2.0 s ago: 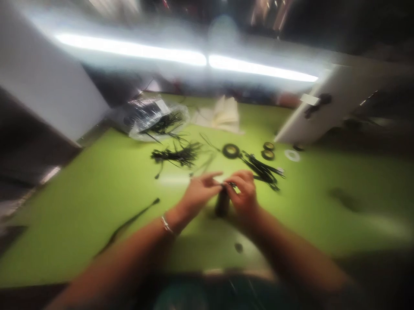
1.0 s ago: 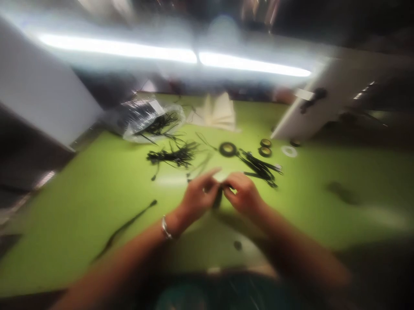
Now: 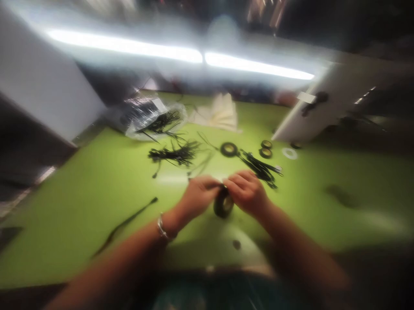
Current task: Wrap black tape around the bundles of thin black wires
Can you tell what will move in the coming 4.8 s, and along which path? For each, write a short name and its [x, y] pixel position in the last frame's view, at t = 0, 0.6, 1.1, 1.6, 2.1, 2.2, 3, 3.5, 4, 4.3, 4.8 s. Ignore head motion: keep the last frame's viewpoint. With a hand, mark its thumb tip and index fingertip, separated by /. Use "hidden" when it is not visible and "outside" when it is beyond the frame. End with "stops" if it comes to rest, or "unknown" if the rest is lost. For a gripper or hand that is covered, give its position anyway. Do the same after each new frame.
black tape roll: [223, 203] [217, 204] [221, 203] [221, 205] [219, 206] [215, 201] [218, 186] [212, 211] [212, 207] [212, 180] [218, 204]
left hand: [222, 187]/[225, 190] [223, 184]/[220, 191] [217, 187]/[221, 190] [222, 191]/[221, 192] [221, 187]/[217, 195] [219, 186]/[216, 192] [217, 190]/[225, 183] [220, 193]/[218, 197] [220, 188]/[215, 196] [215, 189]/[216, 193] [217, 191]/[222, 191]
right hand: [228, 186]/[221, 184] [227, 186]/[220, 185] [226, 186]/[221, 187] [225, 188]/[222, 192] [226, 190]/[220, 191] [224, 189]/[219, 188] [225, 188]/[221, 190] [228, 190]/[220, 189] [226, 190]/[219, 191] [224, 190]/[220, 191] [226, 189]/[222, 194]

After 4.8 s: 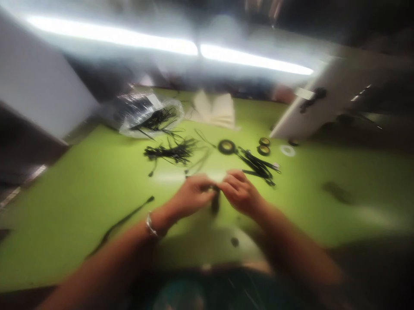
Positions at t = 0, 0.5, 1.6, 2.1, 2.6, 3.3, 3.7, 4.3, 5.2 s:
black tape roll: [215, 202] [211, 197] [214, 184] [204, 206] [213, 204] [215, 208] [209, 182] [207, 191] [205, 178]
left hand: [214, 190]/[219, 189] [210, 190]/[217, 192] [212, 189]/[213, 192] [215, 192]/[215, 190] [218, 191]/[219, 194] [217, 186]/[213, 197] [212, 188]/[211, 192] [214, 189]/[216, 189] [211, 188]/[214, 190]

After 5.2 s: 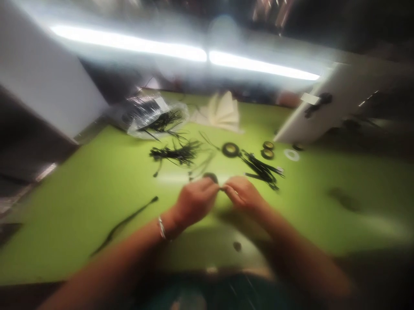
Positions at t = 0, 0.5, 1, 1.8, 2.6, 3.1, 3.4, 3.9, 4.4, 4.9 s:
black tape roll: [210, 180] [210, 196] [215, 204] [219, 192] [219, 211] [214, 189] [218, 192] [213, 202] [218, 206] [217, 185]

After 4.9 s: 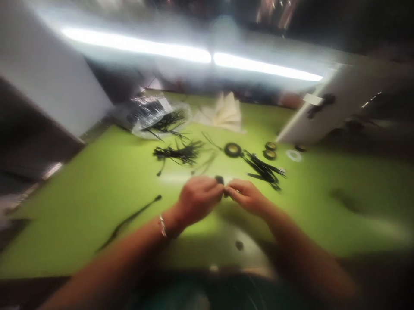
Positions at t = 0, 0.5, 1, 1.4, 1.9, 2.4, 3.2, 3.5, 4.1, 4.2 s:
black tape roll: [220, 184] [221, 195] [211, 205] [214, 207] [214, 191] [215, 192] [215, 196] [220, 185] [212, 203] [212, 205]
right hand: [224, 189]/[228, 198] [228, 193]/[232, 198] [226, 190]/[228, 192] [230, 188]/[223, 189] [222, 190]/[225, 193] [226, 191]/[228, 197] [226, 189]/[223, 187] [226, 187]/[233, 198] [226, 190]/[226, 190] [227, 190]/[226, 189]

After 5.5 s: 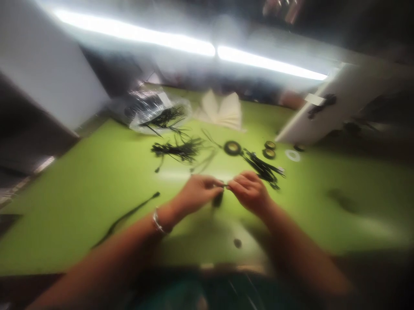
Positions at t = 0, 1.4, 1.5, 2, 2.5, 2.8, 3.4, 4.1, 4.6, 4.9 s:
black tape roll: [218, 196] [216, 197] [213, 197] [213, 173] [216, 200] [209, 203] [211, 178] [220, 203] [224, 195] [217, 200]
left hand: [222, 190]/[225, 188] [221, 191]/[224, 188] [219, 191]/[222, 188] [215, 186]/[219, 185] [225, 193]/[224, 190] [220, 190]/[219, 194] [218, 188]/[221, 188] [225, 191]/[227, 187] [229, 191]/[229, 179] [225, 189]/[226, 184]

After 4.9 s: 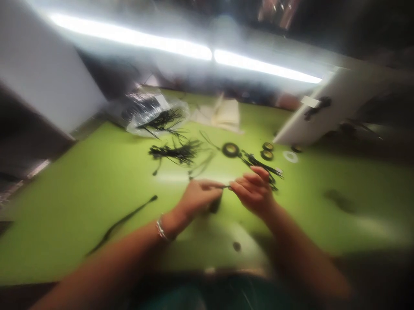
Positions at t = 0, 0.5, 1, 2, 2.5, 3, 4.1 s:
black tape roll: [215, 202] [209, 180] [214, 181] [207, 183] [212, 198] [212, 196] [207, 194]
left hand: [223, 191]/[224, 186] [216, 188]/[222, 185] [221, 190]/[226, 186] [217, 192]/[218, 191] [225, 193]/[226, 183] [220, 182]/[221, 186] [219, 186]/[219, 185]
right hand: [234, 188]/[226, 188] [226, 187]/[225, 187] [226, 188]/[229, 192] [225, 189]/[225, 196] [230, 186]/[230, 188] stops

